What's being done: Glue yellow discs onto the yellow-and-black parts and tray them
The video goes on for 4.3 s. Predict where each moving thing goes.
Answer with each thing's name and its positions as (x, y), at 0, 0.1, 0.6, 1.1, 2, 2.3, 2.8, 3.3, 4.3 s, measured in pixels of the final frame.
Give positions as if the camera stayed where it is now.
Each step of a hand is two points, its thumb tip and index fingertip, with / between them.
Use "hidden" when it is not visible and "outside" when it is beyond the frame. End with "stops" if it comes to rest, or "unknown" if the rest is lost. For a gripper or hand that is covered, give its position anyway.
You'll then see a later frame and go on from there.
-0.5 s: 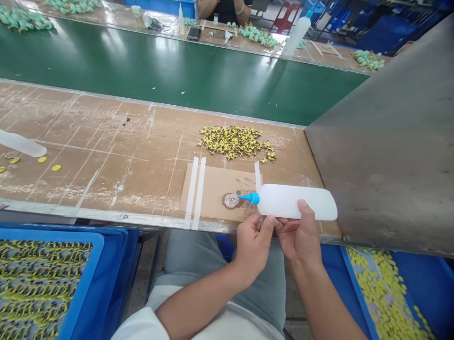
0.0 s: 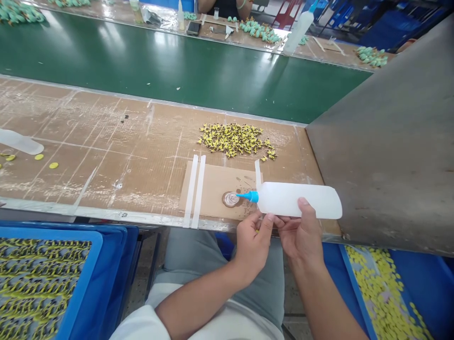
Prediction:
white glue bottle with blue nozzle: (296, 200) (296, 200) (295, 194) (318, 143) (322, 136) stops
yellow disc: hidden hidden hidden hidden (216, 214) (235, 222) (262, 234) (257, 202) (247, 246)
left hand: (273, 213)/(279, 216) (272, 213)/(280, 217) (274, 220)/(278, 210) (211, 219)/(212, 201) (213, 212)/(220, 213) (232, 222)/(245, 219) (261, 233)/(267, 227) (263, 200)/(266, 202) (248, 251)/(249, 241)
right hand: (300, 198)/(298, 189) (299, 198)/(297, 189) (315, 192)/(298, 185) (335, 144)/(310, 138) (236, 228)/(236, 207) (243, 234)/(238, 221) (278, 244)/(271, 243) (264, 212)/(261, 195) (250, 253)/(245, 254)

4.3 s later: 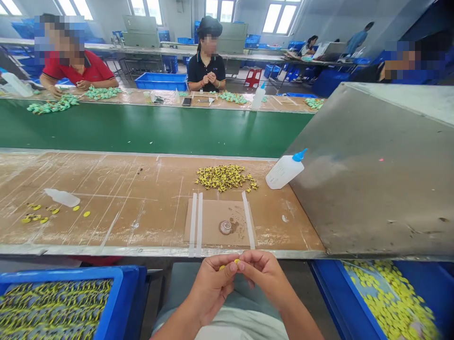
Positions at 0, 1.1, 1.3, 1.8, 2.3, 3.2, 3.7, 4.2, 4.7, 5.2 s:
handful of yellow discs: hidden (194, 237) (186, 226) (186, 224) (189, 218) hidden hidden hidden (190, 222) (203, 235)
yellow disc: (237, 262) (196, 222) (197, 218) (198, 213) (199, 211) (199, 212) (199, 213) (199, 212) (199, 214) (214, 226)
small yellow-and-black part: hidden hidden hidden (250, 191) (248, 191) (231, 219) (229, 220) (230, 219) (237, 216) (219, 221)
left hand: (237, 265)/(239, 258) (195, 224)/(193, 219) (198, 220)/(196, 216) (197, 216)/(197, 210) (200, 214)/(198, 207) (198, 214)/(197, 208) (198, 214)/(198, 209) (198, 214)/(197, 209) (199, 216)/(197, 210) (213, 227)/(213, 221)
right hand: (238, 265)/(238, 270) (245, 189)/(249, 190) (244, 191)/(249, 192) (247, 196)/(251, 194) (250, 189)/(250, 187) (235, 222)/(233, 217) (234, 223)/(232, 218) (235, 223)/(232, 217) (241, 215)/(242, 211) (224, 223)/(225, 217)

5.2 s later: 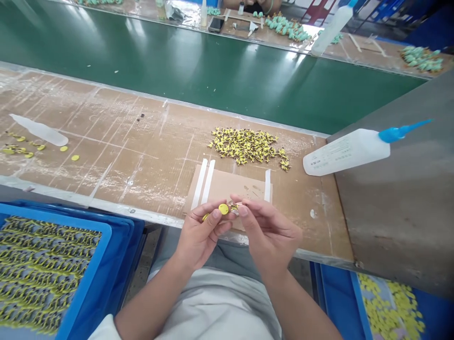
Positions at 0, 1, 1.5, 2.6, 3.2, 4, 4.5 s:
handful of yellow discs: (206, 217) (206, 219) (207, 221) (197, 221) (189, 226) (167, 230) (154, 229)
yellow disc: (223, 209) (225, 209) (226, 210) (220, 210) (214, 211) (200, 212) (187, 211)
small yellow-and-black part: (233, 207) (230, 208) (230, 210) (222, 210) (217, 211) (202, 211) (191, 211)
left hand: (221, 211)/(223, 201) (223, 209)/(226, 200) (224, 211)/(227, 202) (219, 213)/(215, 209) (214, 221)/(211, 213) (192, 222)/(190, 216) (180, 220)/(179, 211)
right hand: (241, 211)/(245, 204) (236, 214)/(239, 206) (235, 216)/(239, 209) (228, 214)/(230, 209) (223, 220)/(225, 214) (201, 221)/(203, 214) (186, 218)/(189, 213)

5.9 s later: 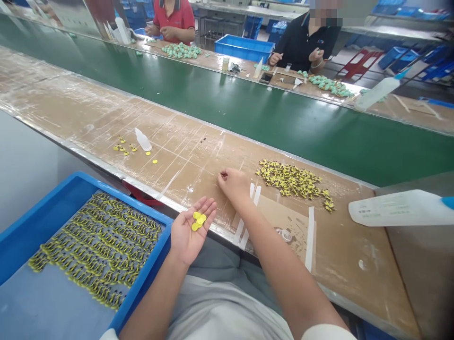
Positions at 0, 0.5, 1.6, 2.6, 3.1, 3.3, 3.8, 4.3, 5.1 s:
handful of yellow discs: (199, 221) (200, 220) (238, 234) (240, 215) (241, 216) (245, 216) (254, 215) stops
yellow disc: (224, 193) (221, 175) stops
small yellow-and-black part: (225, 192) (221, 173) stops
yellow disc: hidden hidden (255, 231) (247, 212) (250, 212) (252, 213) (264, 213) stops
small yellow-and-black part: hidden hidden hidden hidden (280, 191) (292, 188) (307, 229) (299, 230) (298, 230)
left hand: (197, 211)/(205, 198) (199, 208)/(205, 199) (241, 220)/(244, 215) (249, 215)/(245, 207) (251, 215)/(250, 207) (252, 216)/(250, 208) (264, 215)/(262, 207) (266, 218)/(264, 210) (267, 218)/(265, 210)
right hand: (222, 175)/(221, 175) (215, 196)/(213, 193) (258, 232)/(255, 228) (284, 191)/(285, 190) (280, 193)/(281, 192) (295, 188)/(295, 187) (310, 231)/(313, 227) (303, 236)/(307, 232) (303, 237)/(310, 233)

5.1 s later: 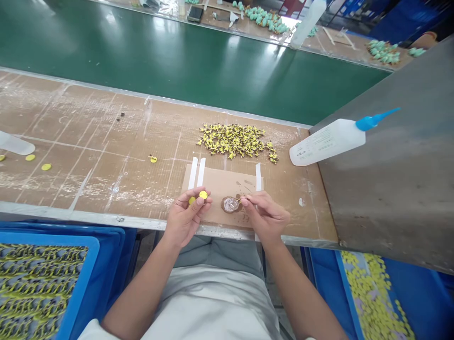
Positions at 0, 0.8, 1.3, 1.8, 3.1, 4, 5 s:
handful of yellow discs: (192, 200) (192, 203) (197, 220) (196, 220) hidden (185, 221) (166, 230)
yellow disc: (203, 195) (203, 197) (211, 213) (211, 214) (208, 216) (205, 211) (189, 216)
small yellow-and-black part: (238, 197) (240, 199) (219, 212) (216, 213) (210, 215) (207, 211) (192, 215)
left hand: (203, 198)/(202, 189) (204, 201)/(201, 191) (210, 217)/(211, 204) (211, 217)/(212, 205) (209, 223)/(209, 210) (206, 216)/(202, 210) (189, 222)/(189, 212)
right hand: (245, 203)/(248, 198) (246, 203)/(249, 199) (225, 215)/(231, 209) (222, 215)/(227, 211) (215, 220)/(217, 216) (214, 218)/(218, 214) (196, 219)/(199, 214)

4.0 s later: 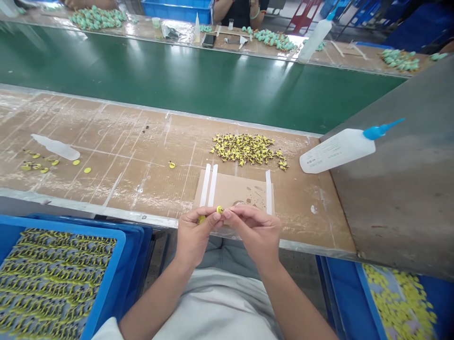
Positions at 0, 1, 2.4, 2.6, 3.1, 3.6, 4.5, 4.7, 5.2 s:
handful of yellow discs: (202, 218) (186, 225) (158, 220) (158, 219) (166, 218) (186, 218) (193, 218) (190, 218) (188, 218)
yellow disc: (219, 210) (206, 213) hidden (179, 174) stops
small yellow-and-black part: (221, 210) (208, 212) (179, 174) stops
left hand: (220, 214)/(217, 209) (206, 218)/(205, 211) (153, 213)/(159, 201) (156, 216)/(158, 204) (172, 216)/(167, 204) (184, 222)/(183, 208) (204, 214)/(201, 202) (202, 213)/(200, 203) (200, 210)/(199, 202)
right hand: (228, 216)/(231, 212) (212, 215)/(215, 211) (180, 174)/(180, 173) (180, 176)/(181, 173) (184, 198)/(181, 193) (189, 227)/(181, 227) (208, 210)/(206, 207) (211, 210)/(209, 207) (208, 216)/(205, 212)

